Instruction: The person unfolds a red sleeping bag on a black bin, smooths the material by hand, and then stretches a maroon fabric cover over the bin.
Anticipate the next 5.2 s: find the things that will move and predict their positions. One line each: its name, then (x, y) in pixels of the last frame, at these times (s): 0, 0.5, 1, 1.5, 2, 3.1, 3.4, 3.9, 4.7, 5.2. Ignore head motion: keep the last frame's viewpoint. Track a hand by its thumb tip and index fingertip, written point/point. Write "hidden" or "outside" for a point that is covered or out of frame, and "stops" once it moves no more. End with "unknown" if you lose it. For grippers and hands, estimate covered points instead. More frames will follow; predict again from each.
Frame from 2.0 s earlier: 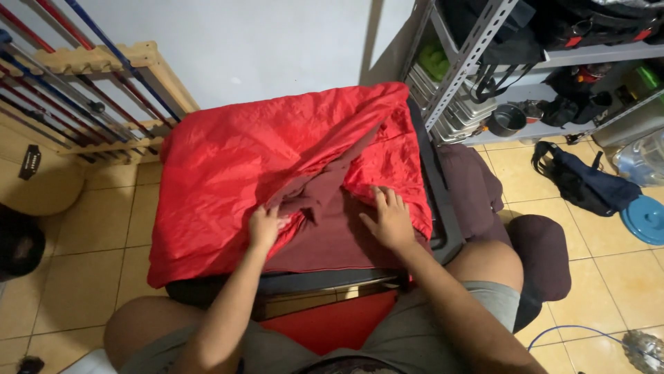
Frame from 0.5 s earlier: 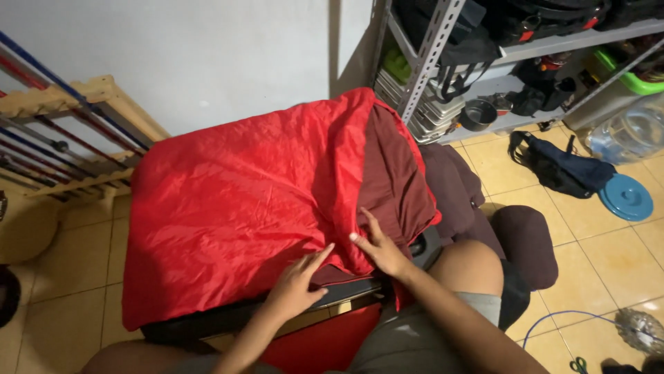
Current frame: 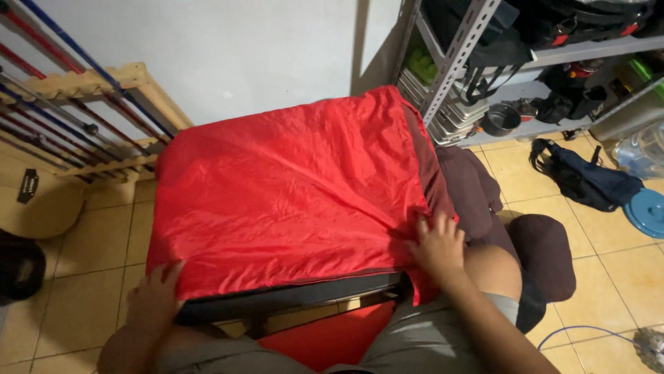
red sleeping bag with maroon lining: (296, 197) (295, 186) (308, 192) (304, 223) (305, 226) (303, 208) (301, 217) (298, 219) (283, 177) (300, 195)
left hand: (188, 299)/(181, 261) (173, 274)/(177, 252) (136, 287)/(139, 280) (102, 358)/(116, 347) (72, 254)/(97, 249) (157, 301)/(152, 311) (175, 291)/(163, 289) (146, 263)/(155, 252) (111, 104)/(57, 68) (208, 213)/(198, 190)
right hand: (405, 245)/(422, 214) (441, 227)/(429, 217) (515, 235)/(504, 215) (505, 286)/(494, 249) (542, 190)/(550, 190) (382, 184)/(381, 179) (420, 239)/(428, 235) (391, 191)/(396, 169) (400, 106)/(411, 91) (371, 198)/(370, 170)

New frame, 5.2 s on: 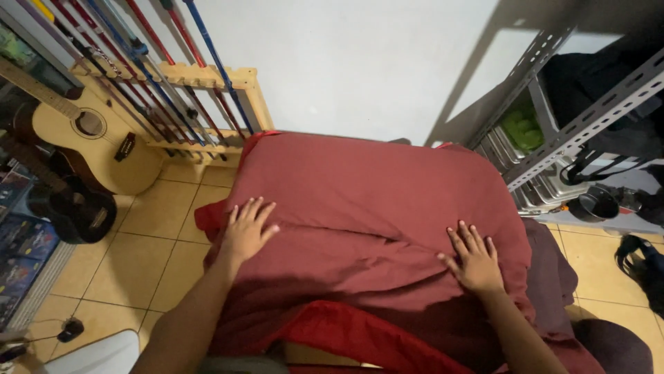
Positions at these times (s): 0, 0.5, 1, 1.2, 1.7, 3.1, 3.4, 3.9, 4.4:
red sleeping bag with maroon lining: (368, 234) (361, 238) (365, 232) (357, 234) (379, 272) (376, 226) (369, 224) (375, 250) (364, 248)
left hand: (277, 227)/(274, 202) (228, 180)/(238, 169) (241, 185)/(227, 194) (216, 206)/(210, 202) (221, 271)/(220, 273) (231, 219)/(228, 219) (221, 241)/(221, 239) (217, 250)/(210, 215) (206, 247)/(208, 231)
right hand: (441, 258)/(447, 229) (492, 211)/(495, 213) (501, 232)/(505, 201) (531, 226)/(520, 212) (550, 322)/(548, 326) (486, 236)/(480, 213) (493, 229)/(485, 216) (491, 258)/(492, 245) (397, 205)/(394, 182)

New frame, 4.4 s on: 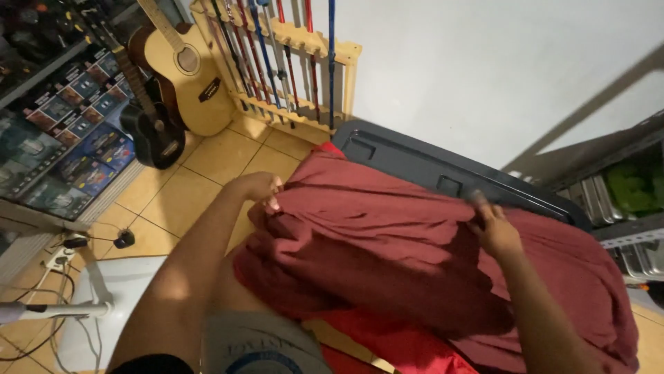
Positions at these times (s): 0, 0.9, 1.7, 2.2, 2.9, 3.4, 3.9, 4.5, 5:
red sleeping bag with maroon lining: (431, 260) (436, 233) (436, 260) (444, 267) (462, 259) (510, 232) (459, 220) (461, 218) (478, 221)
left hand: (276, 209)/(280, 194) (323, 213)/(316, 180) (321, 346)/(328, 289) (265, 269)/(271, 256) (283, 171)/(280, 167) (312, 132)/(303, 125) (317, 216)/(296, 211) (345, 231)/(330, 204) (379, 235)/(380, 232)
right hand: (475, 228)/(479, 203) (443, 252)/(455, 231) outside/(516, 357) outside outside outside (544, 339)/(549, 353) (576, 324)/(583, 332) (594, 317)/(599, 337)

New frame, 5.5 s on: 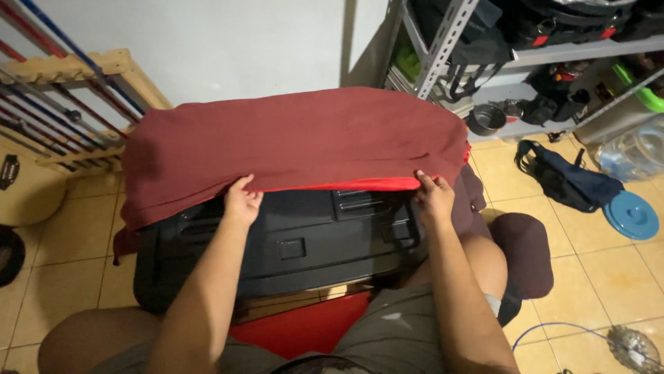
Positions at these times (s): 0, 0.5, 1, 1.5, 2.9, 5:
red sleeping bag with maroon lining: (301, 145) (305, 139) (301, 141) (301, 145) (291, 168) (221, 132)
left hand: (253, 174)/(250, 180) (241, 159)/(243, 159) (247, 176)/(248, 184) (209, 180)/(212, 192) (152, 231)/(159, 231) (17, 146)/(17, 133)
right hand: (420, 170)/(426, 181) (380, 188)/(388, 180) (402, 169)/(414, 176) (436, 172)/(439, 179) (425, 201)/(429, 190) (447, 154)/(436, 131)

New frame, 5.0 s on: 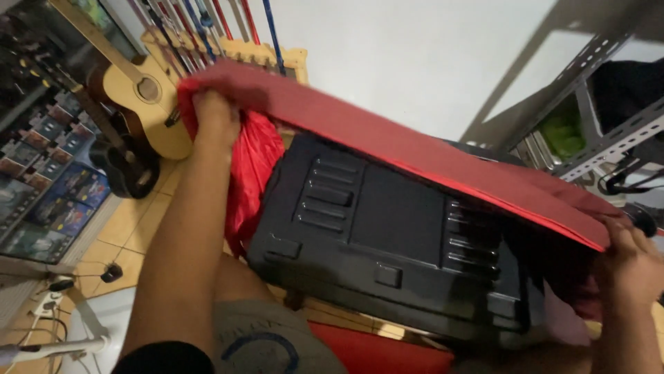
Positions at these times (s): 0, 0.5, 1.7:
red sleeping bag with maroon lining: (384, 145) (418, 202) (399, 187)
left hand: (228, 105)/(233, 95) (283, 199)/(272, 185) (241, 135)/(229, 135)
right hand: (609, 248)/(603, 219) (582, 295)/(586, 265) (581, 273)/(578, 251)

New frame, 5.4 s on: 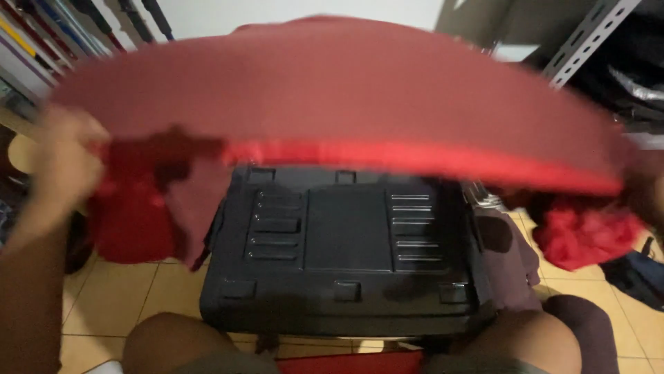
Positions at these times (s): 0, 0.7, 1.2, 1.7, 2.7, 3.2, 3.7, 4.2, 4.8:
red sleeping bag with maroon lining: (342, 104) (338, 139) (348, 202) (356, 202) (357, 215) stops
left hand: (84, 151)/(105, 147) (50, 157)/(46, 148) (135, 242)/(136, 239) (143, 269)/(154, 266) (165, 272)/(161, 263) (263, 277)/(267, 264) (251, 274)/(259, 252) (244, 288)/(247, 283) (282, 291)/(287, 275)
right hand: (628, 211)/(625, 214) (652, 162)/(631, 155) (564, 253)/(558, 253) (559, 278)/(545, 259) (532, 271)/(531, 270) (428, 279)/(422, 261) (447, 273)/(448, 260) (463, 286)/(462, 274) (413, 294)/(404, 279)

